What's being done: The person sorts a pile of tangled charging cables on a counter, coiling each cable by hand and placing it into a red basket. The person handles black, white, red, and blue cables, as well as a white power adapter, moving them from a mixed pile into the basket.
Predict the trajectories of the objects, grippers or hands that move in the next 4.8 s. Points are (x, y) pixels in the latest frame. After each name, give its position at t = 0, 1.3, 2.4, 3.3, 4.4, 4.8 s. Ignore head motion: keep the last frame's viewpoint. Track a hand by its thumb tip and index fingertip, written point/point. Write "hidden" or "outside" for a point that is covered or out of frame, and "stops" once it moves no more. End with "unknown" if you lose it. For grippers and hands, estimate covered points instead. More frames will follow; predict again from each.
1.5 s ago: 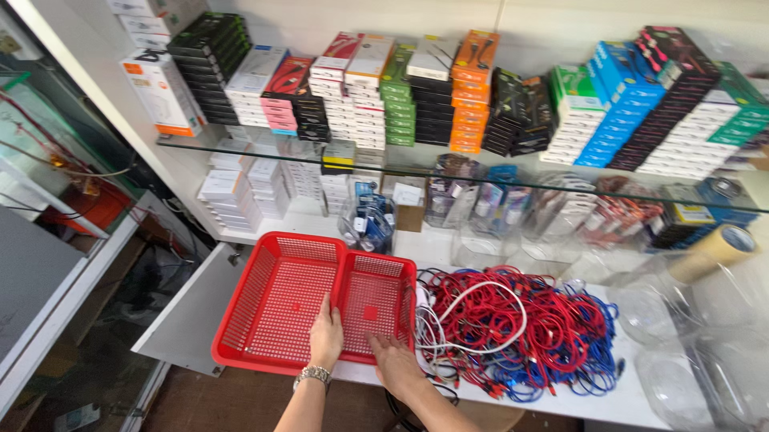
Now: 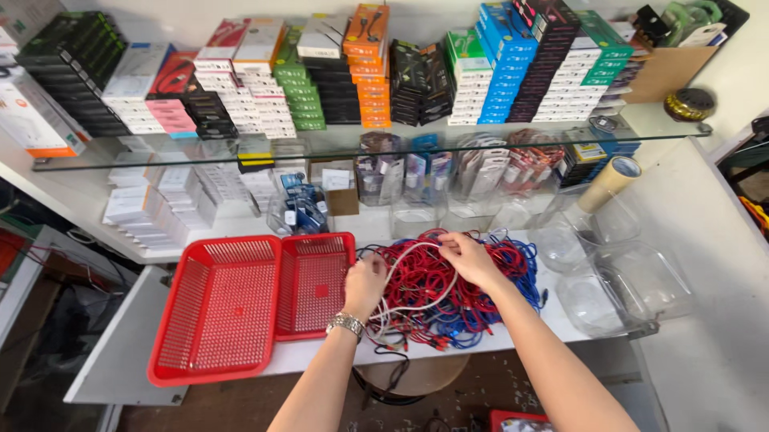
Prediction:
black cable: (390, 364) (393, 359) (431, 236) (479, 230) (560, 197) (570, 238)
left hand: (383, 264)/(382, 264) (390, 357)/(386, 349) (421, 237)/(420, 245) (472, 228)/(473, 239) (510, 218)/(502, 185) (542, 205)/(547, 206)
right hand: (440, 249)/(442, 239) (418, 268)/(421, 264) (459, 230)/(434, 244) (504, 249)/(507, 217) (571, 177)/(552, 180) (587, 193)/(566, 207)

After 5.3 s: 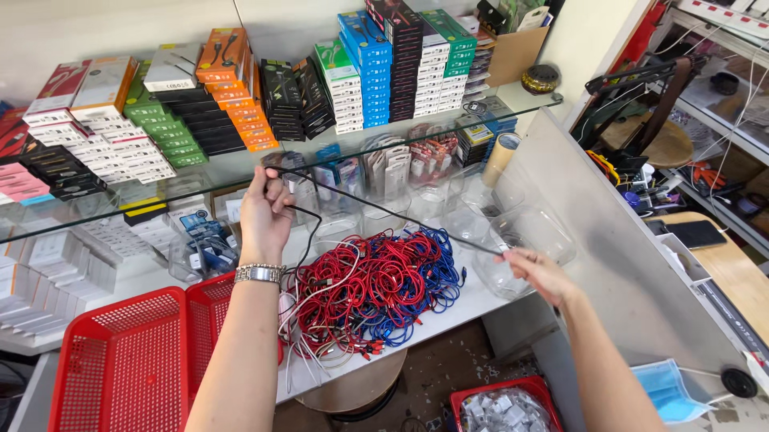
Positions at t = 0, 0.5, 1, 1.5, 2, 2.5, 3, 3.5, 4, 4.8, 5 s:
black cable: (373, 206) (373, 216) (341, 216) (339, 228) (370, 232) (370, 254) (356, 255) (285, 252) (288, 234) (335, 261) (339, 257)
left hand: (254, 165)/(269, 177) (371, 209)/(375, 227) (332, 216)/(341, 230) (344, 199)/(365, 201) (369, 231)/(389, 247) (375, 244)/(389, 276) (362, 247)/(363, 274) (334, 248)/(326, 267) (323, 231)/(323, 238) (337, 246)/(344, 248) (339, 246)/(347, 244)
right hand: (506, 254)/(496, 263) (398, 219)/(391, 207) (374, 223)/(370, 228) (331, 283)/(331, 300) (411, 199)/(406, 203) (409, 222)/(400, 227) (395, 252)/(388, 259) (356, 278)/(348, 283) (323, 296)/(321, 305) (345, 249)/(344, 249) (355, 248)/(347, 244)

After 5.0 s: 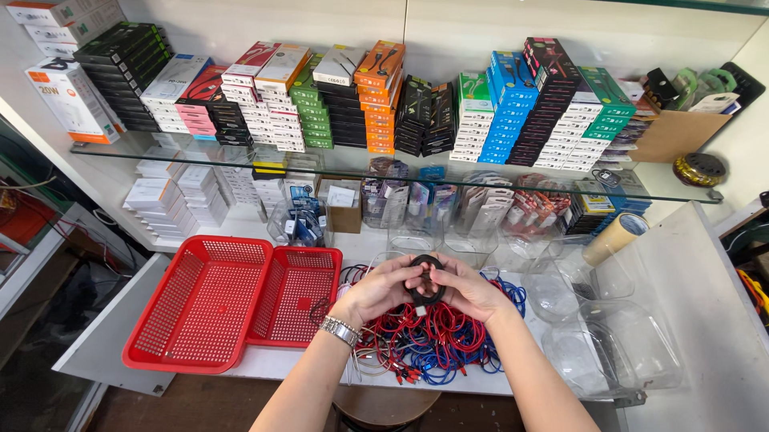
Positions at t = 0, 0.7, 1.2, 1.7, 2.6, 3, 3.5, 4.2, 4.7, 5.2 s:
black cable: (424, 280) (416, 276) (358, 274) (228, 276) (208, 282) stops
white power adapter with cable: (345, 293) (345, 293) (345, 293) (345, 293) (345, 293) (346, 288) (329, 280) (317, 287) (331, 296) (333, 298)
left hand: (417, 265)/(424, 267) (414, 272)/(416, 270) (352, 270)/(348, 253) (209, 284)/(213, 277) (286, 249)/(292, 243) (356, 270)/(364, 270) (351, 291)/(366, 295) (386, 258)/(400, 261) (405, 268)/(420, 270) (405, 275)/(420, 276)
right hand: (431, 273)/(424, 266) (420, 281)/(431, 280) (370, 275)/(362, 273) (236, 272)/(241, 266) (313, 249)/(318, 246) (362, 295)/(356, 305) (400, 239)/(395, 240) (364, 283)/(360, 281) (387, 296)/(385, 287) (388, 296)/(382, 292)

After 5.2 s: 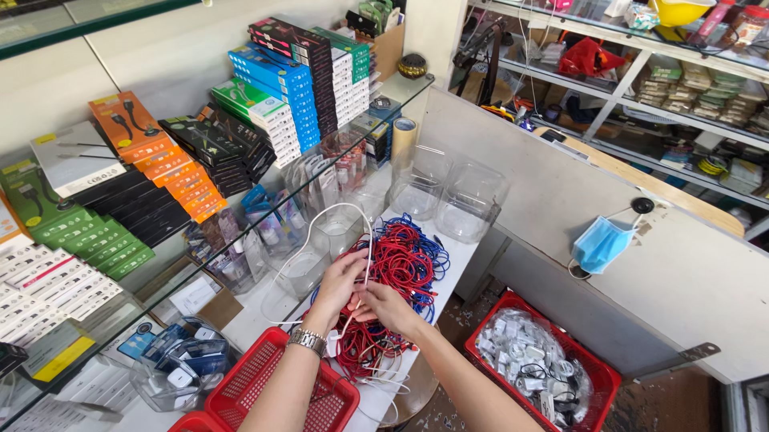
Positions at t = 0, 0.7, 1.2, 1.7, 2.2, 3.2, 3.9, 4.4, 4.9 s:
white power adapter with cable: (333, 341) (365, 297) (355, 282) (318, 314) (320, 320) (365, 308) (410, 290) (365, 259) (378, 243)
left hand: (360, 263)/(366, 254) (374, 271)/(381, 275) (361, 229)/(377, 235) (305, 246)/(308, 244) (272, 259)/(301, 280) (354, 235)/(372, 253) (409, 285)/(399, 276) (354, 261)/(334, 260) (375, 247)/(352, 235)
right hand: (362, 292)/(352, 296) (410, 209)/(398, 216) (380, 245)/(404, 218) (339, 169)/(330, 179) (314, 281)/(288, 254) (495, 238)/(490, 219) (386, 212)/(386, 222) (416, 285)/(412, 302) (402, 300)/(399, 319)

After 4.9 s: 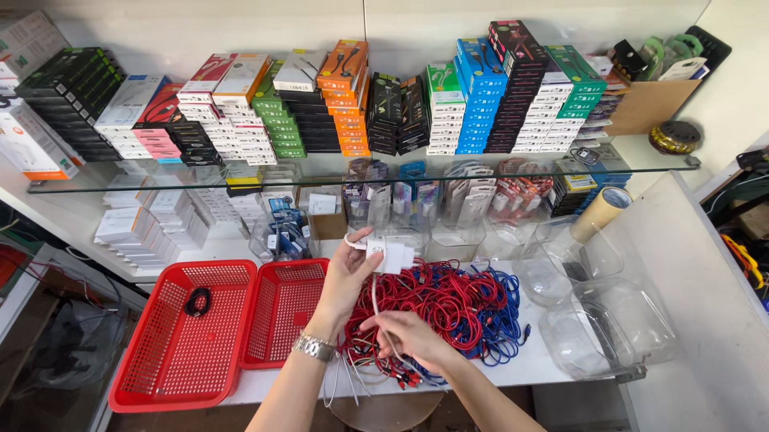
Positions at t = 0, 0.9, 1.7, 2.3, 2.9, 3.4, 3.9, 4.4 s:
white power adapter with cable: (390, 256) (432, 289) (421, 262) (366, 232) (326, 231) (324, 288) (329, 282) (294, 304)
left hand: (382, 255)/(378, 232) (413, 278)/(425, 266) (426, 265)/(430, 243) (376, 240)/(375, 215) (321, 235)/(320, 213) (313, 273)/(330, 258) (323, 259)/(336, 259) (290, 279)/(299, 280)
right hand: (380, 317)/(366, 328) (440, 308)/(422, 306) (459, 286)/(454, 291) (374, 283)/(381, 289) (335, 274)/(324, 280) (353, 262)/(348, 263) (350, 263)/(339, 256) (317, 293)/(314, 285)

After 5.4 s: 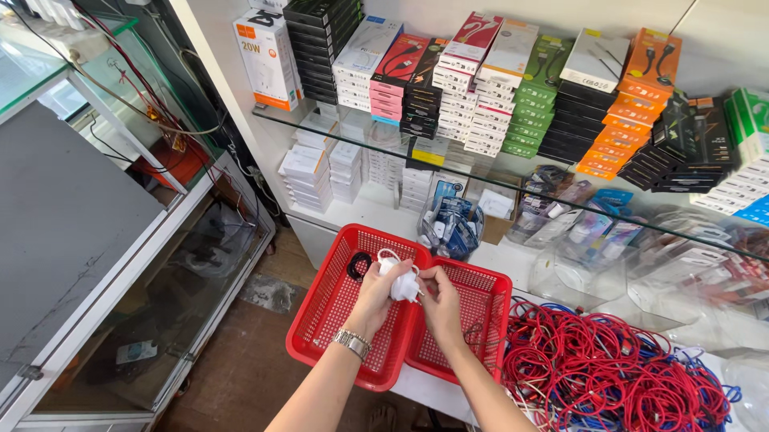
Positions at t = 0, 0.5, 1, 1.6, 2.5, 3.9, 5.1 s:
white power adapter with cable: (401, 282) (366, 311) (389, 277) (390, 272) (402, 285) stops
red cable: hidden hidden hidden hidden (588, 347) (705, 336) (653, 350)
left hand: (404, 263)/(398, 264) (382, 307)/(366, 288) (380, 298)/(382, 290) (379, 282)/(376, 277) (577, 325)/(580, 326) (496, 248)/(504, 256) (644, 326)/(632, 347)
right hand: (416, 283)/(416, 281) (364, 319)/(363, 302) (401, 279)/(394, 271) (407, 260)/(400, 252) (605, 365)/(598, 357) outside (699, 362)/(671, 357)

